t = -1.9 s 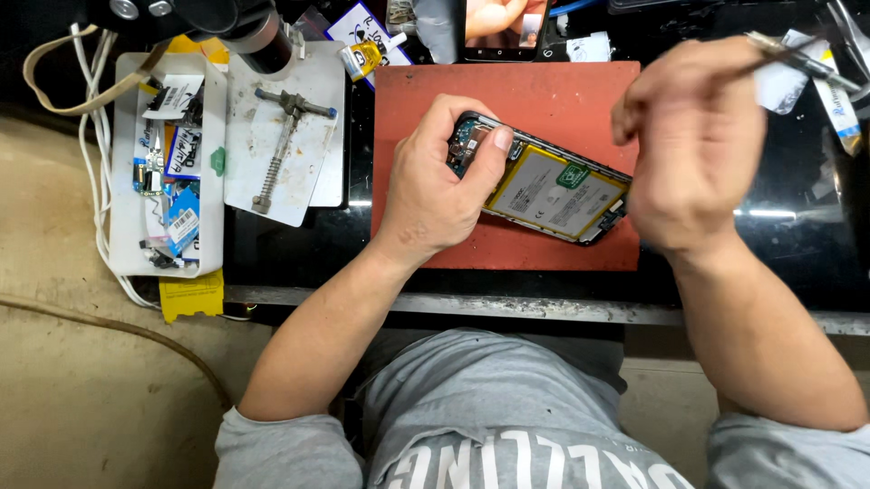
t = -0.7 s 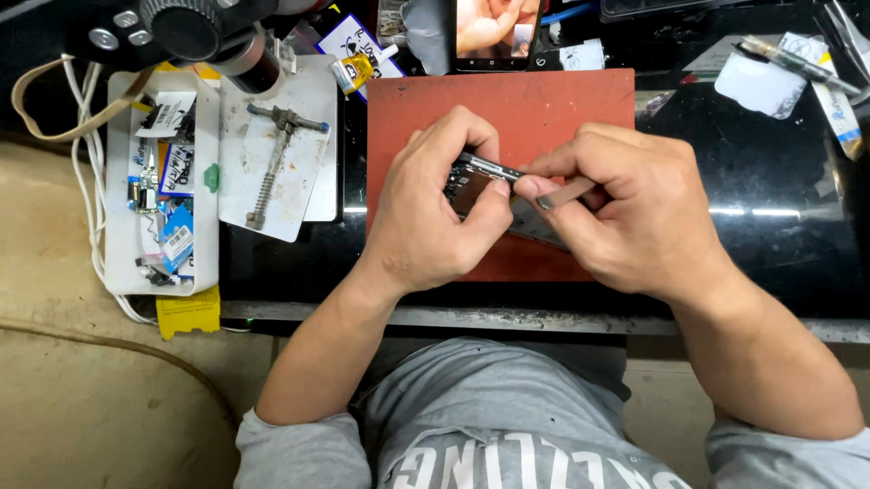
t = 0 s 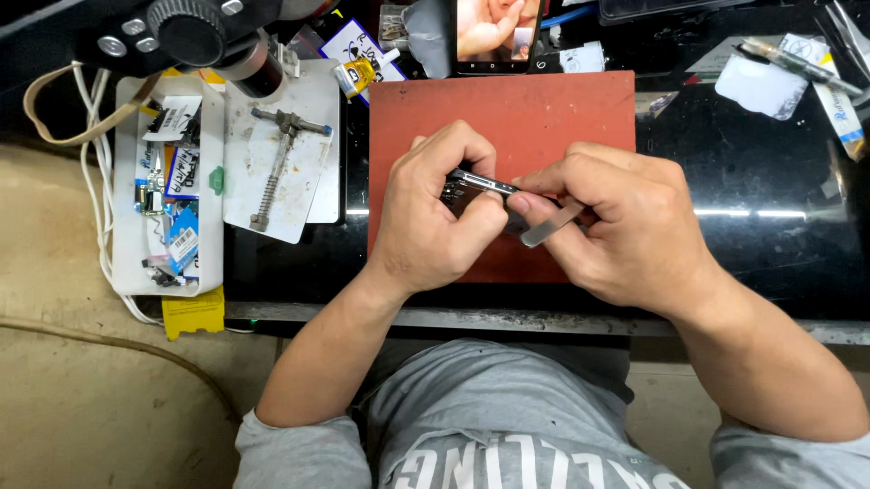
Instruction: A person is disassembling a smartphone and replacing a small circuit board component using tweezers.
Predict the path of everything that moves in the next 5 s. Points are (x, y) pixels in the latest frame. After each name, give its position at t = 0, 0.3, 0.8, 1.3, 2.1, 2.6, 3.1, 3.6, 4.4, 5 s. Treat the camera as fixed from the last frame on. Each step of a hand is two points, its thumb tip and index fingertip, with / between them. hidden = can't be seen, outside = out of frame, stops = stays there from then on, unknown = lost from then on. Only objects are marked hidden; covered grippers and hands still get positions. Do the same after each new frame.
opened smartphone with yellow-edged battery: (506, 204) (511, 204) (532, 180) (508, 142) (433, 109) (433, 129) (437, 128) (430, 128) stops
metal tweezers: (560, 220) (582, 193) (621, 122) (635, 72) (558, 118) (545, 252) (517, 252) (524, 257) (522, 261) (535, 267)
left hand: (491, 198)/(478, 190) (483, 186)/(484, 176) (483, 160)/(474, 119) (500, 166)/(476, 111) (415, 118)/(378, 84) (415, 122)/(392, 86) (419, 126)/(396, 87) (415, 124)/(392, 88) (409, 125)/(386, 87) (407, 124)/(389, 86)
right hand: (516, 195)/(528, 205) (525, 185)/(534, 193) (563, 143)/(565, 146) (569, 112)/(557, 107) (511, 182)/(527, 115) (523, 190)/(509, 176) (525, 188)/(492, 190) (534, 195)/(494, 188) (521, 195)/(493, 185) (514, 203)/(504, 182)

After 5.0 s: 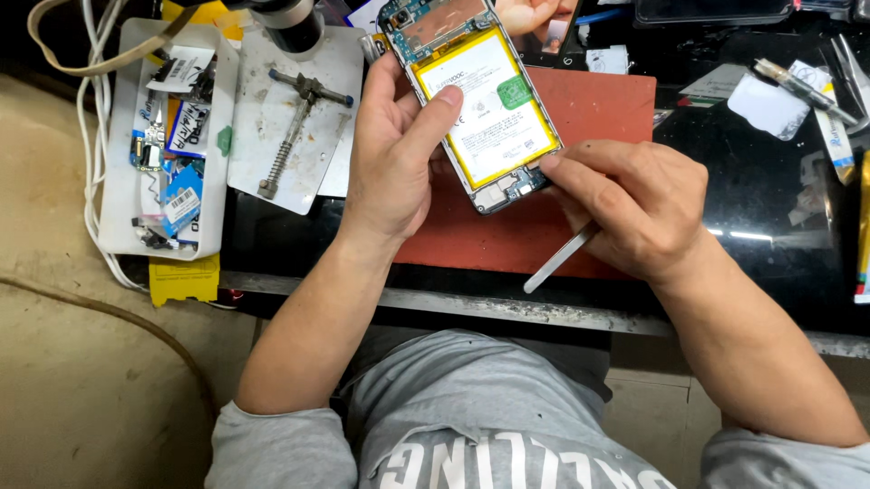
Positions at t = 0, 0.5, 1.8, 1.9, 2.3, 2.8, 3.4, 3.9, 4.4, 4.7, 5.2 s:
opened smartphone with yellow-edged battery: (472, 98) (469, 98) (468, 91) (469, 90) (483, 96) (490, 100) (496, 96) stops
metal tweezers: (571, 249) (555, 247) (561, 236) (560, 237) (560, 253) (577, 254) (584, 249) (722, 131) (693, 143) (672, 149) (627, 134)
left hand: (455, 93)/(436, 53) (455, 94)/(434, 59) (447, 87)/(430, 47) (449, 90)/(434, 50) (497, 132)/(470, 53) (499, 133)/(473, 51) (500, 134)/(482, 58) (495, 126)/(480, 58) (495, 125)/(489, 64) (497, 127)/(489, 67) (500, 126)/(485, 56)
right hand: (556, 183)/(549, 161) (567, 175)/(534, 163) (554, 174)/(548, 150) (553, 175)/(550, 153) (540, 192)/(544, 173) (534, 202)/(544, 165) (531, 208)/(547, 168) (788, 92)/(701, 89) (652, 144)/(660, 129) (629, 152)/(646, 134) (605, 136)/(604, 125)

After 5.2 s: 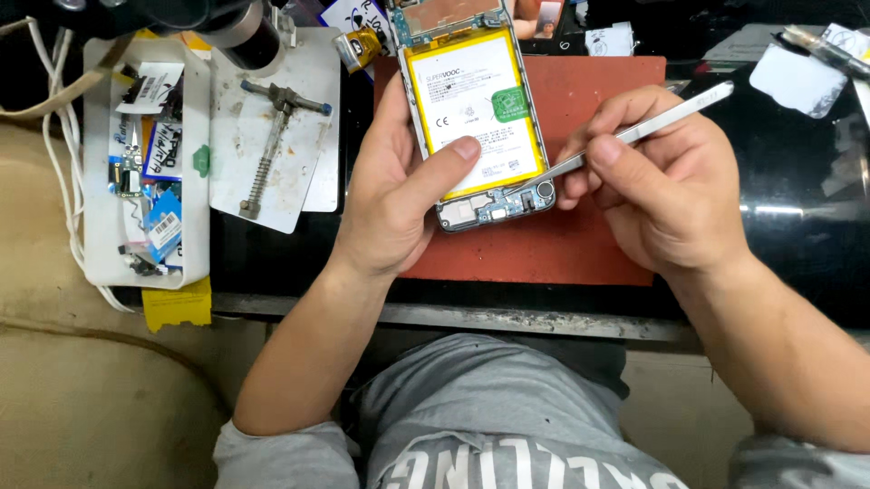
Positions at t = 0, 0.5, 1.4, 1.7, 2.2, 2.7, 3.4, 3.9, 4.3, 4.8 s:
opened smartphone with yellow-edged battery: (472, 106) (474, 109) (465, 94) (455, 76) (454, 71) (458, 71) (501, 138) (512, 139) (507, 146) (525, 181)
metal tweezers: (625, 137) (614, 136) (628, 125) (634, 111) (727, 92) (578, 235) (648, 200) stops
small blue circuit board: (508, 202) (510, 209) (527, 199) (534, 172) (532, 169) (538, 179) (575, 180) stops
left hand: (475, 144)/(456, 62) (478, 148)/(457, 62) (486, 145)/(420, 35) (511, 182)/(385, 34) (506, 178)/(387, 33) (494, 155)/(401, 31) (497, 147)/(471, 75) (505, 149)/(479, 78) (488, 148)/(483, 108) (525, 128)/(526, 69)
right hand: (597, 146)/(596, 132) (592, 143)/(588, 133) (601, 126)/(609, 111) (611, 116)/(623, 101) (691, 110)/(676, 95) (603, 180)/(586, 176) outside unknown

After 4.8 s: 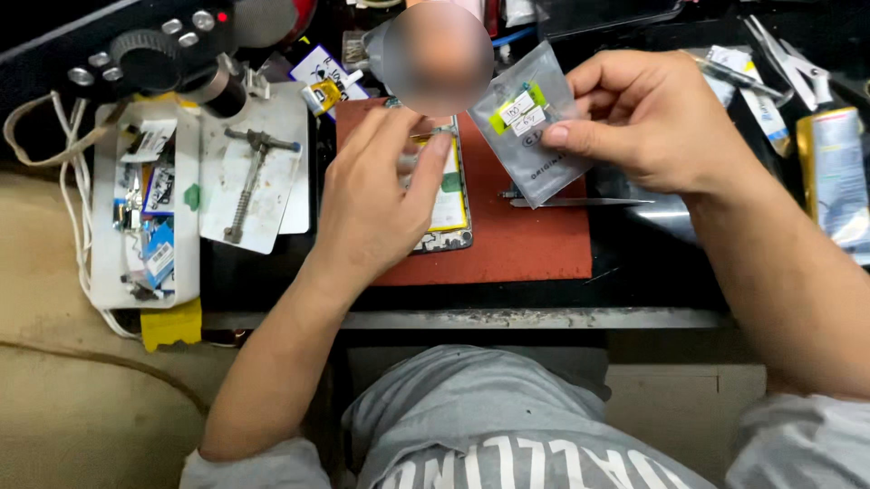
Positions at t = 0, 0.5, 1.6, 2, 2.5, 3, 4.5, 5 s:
small blue circuit board: (511, 194) (511, 194) (511, 194) (511, 194) (523, 193) (515, 190) (550, 149) (550, 149)
small blue circuit board: hidden hidden (495, 116) (492, 139) (459, 129) (477, 140) (579, 89) (470, 229)
silver anti-static bag with yellow label: (533, 125) (532, 152) (570, 142) (581, 152) (561, 161) stops
left hand: (439, 144)/(437, 99) (494, 114)/(494, 87) (474, 117)/(467, 110) (476, 122)/(476, 108) (450, 108)/(464, 94) (461, 137)/(472, 91) (427, 153)/(440, 129) (419, 257)/(423, 238)
right hand: (549, 142)/(550, 107) (544, 149)/(553, 144) (592, 118)/(575, 114) (638, 79)/(635, 100) (527, 174)/(532, 152) (525, 184)/(532, 178) (600, 84)/(613, 89) (485, 233)/(491, 227)

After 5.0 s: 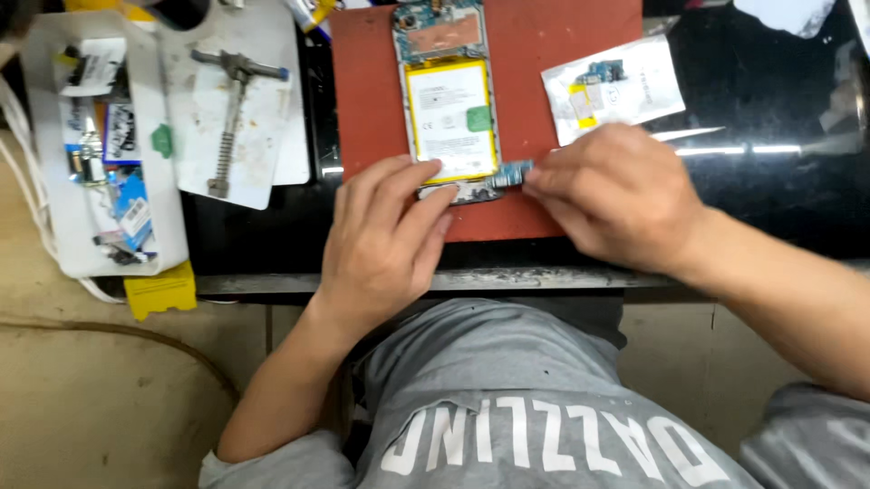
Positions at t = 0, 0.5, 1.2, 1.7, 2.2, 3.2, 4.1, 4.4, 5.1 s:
small blue circuit board: (511, 175) (468, 194) (468, 191) (472, 186) (473, 185) (471, 183) (474, 184) (478, 184) (469, 185)
left hand: (446, 210)/(452, 187) (444, 209)/(435, 200) (449, 198)/(444, 190) (447, 197)/(445, 188) (449, 196)/(445, 186) (450, 192)/(442, 188) (443, 201)/(450, 187) (441, 208)/(462, 186) (435, 216)/(457, 183)
right hand: (529, 181)/(538, 173) (491, 206)/(491, 200) (487, 195)/(487, 185) (491, 186)/(498, 184) (495, 186)/(510, 185) (484, 200)/(489, 191) (486, 200)/(483, 194) (488, 199)/(486, 191) (484, 201)/(478, 179)

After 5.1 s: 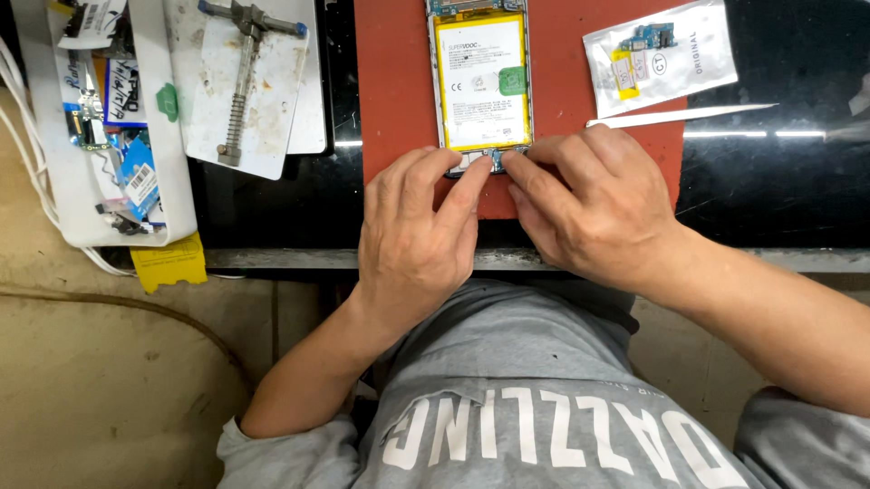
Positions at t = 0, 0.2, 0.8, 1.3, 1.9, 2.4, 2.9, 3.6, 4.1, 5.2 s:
right hand: (513, 178)/(508, 154) (520, 177)/(518, 146) (512, 183)/(500, 146) (510, 187)/(505, 155) (513, 188)/(494, 149) (515, 209)/(505, 149) (507, 208)/(501, 148) (511, 204)/(512, 144) (502, 208)/(508, 144) (501, 206)/(511, 143)

